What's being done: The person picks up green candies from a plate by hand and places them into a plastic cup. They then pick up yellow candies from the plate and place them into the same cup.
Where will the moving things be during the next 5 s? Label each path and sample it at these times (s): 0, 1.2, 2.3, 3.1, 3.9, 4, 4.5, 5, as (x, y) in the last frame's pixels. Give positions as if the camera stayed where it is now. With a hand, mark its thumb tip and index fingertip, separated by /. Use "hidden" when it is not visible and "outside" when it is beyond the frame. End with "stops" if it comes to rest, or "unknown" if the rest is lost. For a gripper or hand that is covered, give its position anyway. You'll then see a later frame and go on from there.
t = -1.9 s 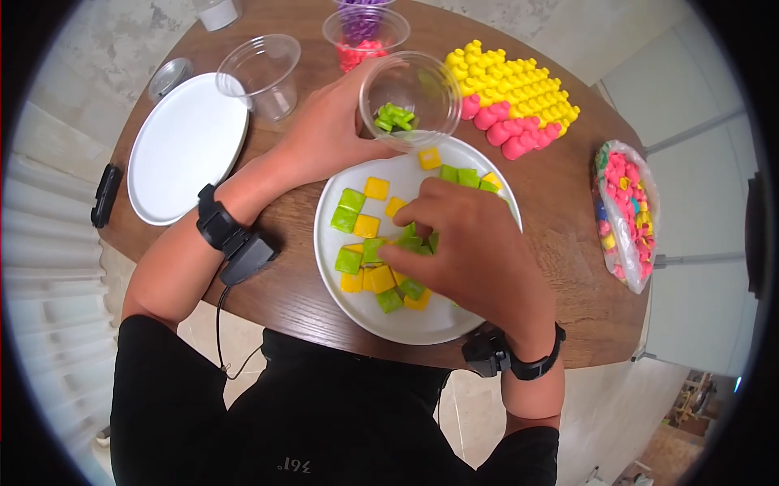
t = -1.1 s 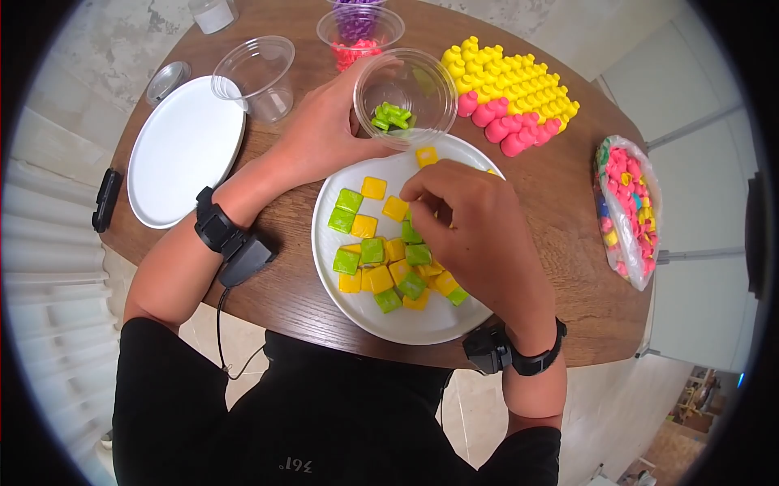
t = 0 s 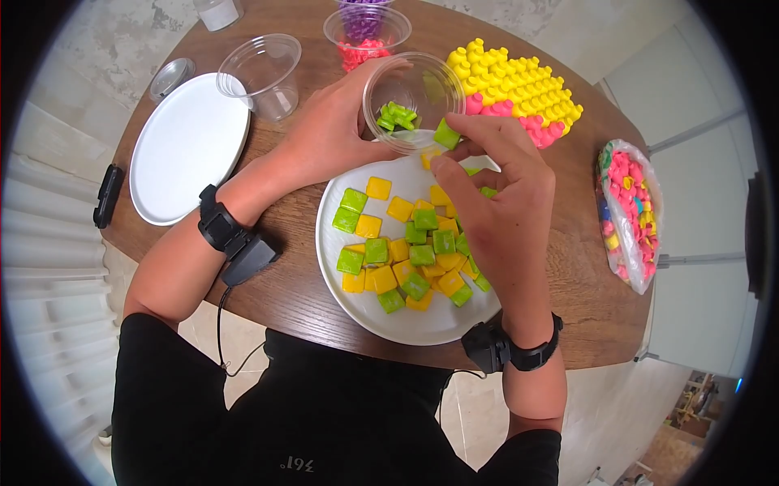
green square candy: (447, 135) (411, 128) stops
green square candy: (421, 255) (421, 255) (421, 252) (424, 221) (429, 178) (428, 178) (431, 170) (431, 143)
right hand: (440, 162)/(446, 123) (404, 202)/(406, 145) (434, 261)/(441, 248) (426, 228)/(442, 226) (441, 189)/(447, 181) (441, 189)/(447, 181) (446, 178)/(439, 163) (428, 187)/(435, 140)

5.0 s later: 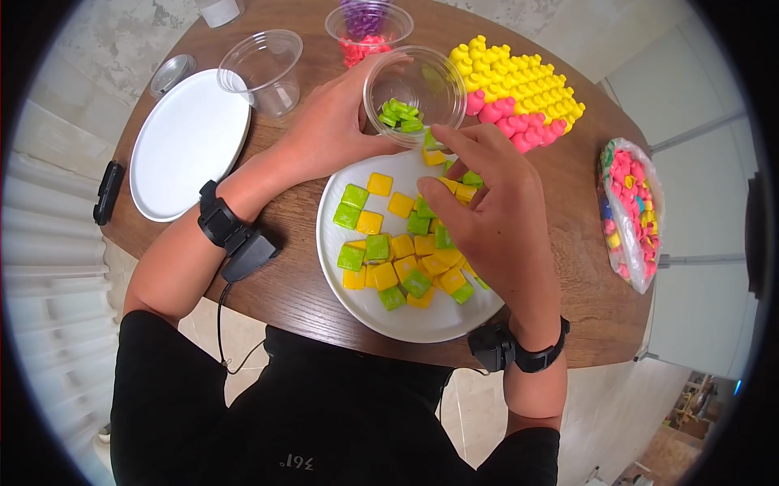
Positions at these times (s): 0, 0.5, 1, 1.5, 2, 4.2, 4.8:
green square candy: (433, 139) (431, 123) stops
right hand: (430, 183)/(437, 136) (428, 188)/(431, 133) (422, 195)/(428, 147) (422, 194)/(430, 145) (422, 194)/(433, 143) (419, 198)/(421, 151) (425, 200)/(423, 151)

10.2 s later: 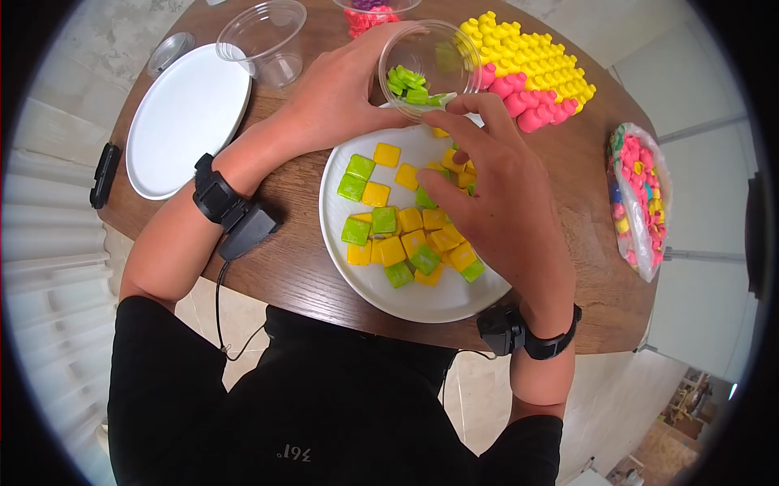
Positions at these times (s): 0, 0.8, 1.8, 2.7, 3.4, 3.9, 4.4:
right hand: (431, 172)/(435, 122) (431, 172)/(435, 122) (432, 174)/(435, 123) (431, 176)/(434, 123) (430, 174)/(435, 122) (433, 160)/(441, 115) (436, 188)/(441, 162)

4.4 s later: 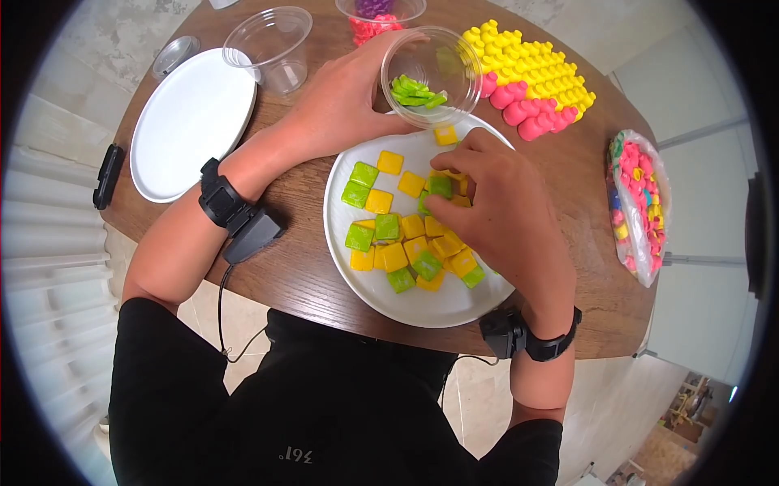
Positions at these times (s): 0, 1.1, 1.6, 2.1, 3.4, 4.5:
clear plastic cup with green candies: (428, 78) (428, 78) (423, 81) (388, 74) (385, 70) (429, 80)
green square candy: (441, 186) (444, 158) hidden hidden hidden (438, 111)
left hand: (409, 122)/(420, 36) (417, 122)/(422, 35) (407, 120)/(423, 35) (383, 104)/(392, 35) (378, 102)/(390, 33) (412, 124)/(422, 37)
right hand: (438, 196)/(444, 170) (458, 157)/(455, 150) (476, 135)/(468, 118) (443, 164)/(452, 175) (425, 163)/(432, 160) (431, 169)/(430, 135)

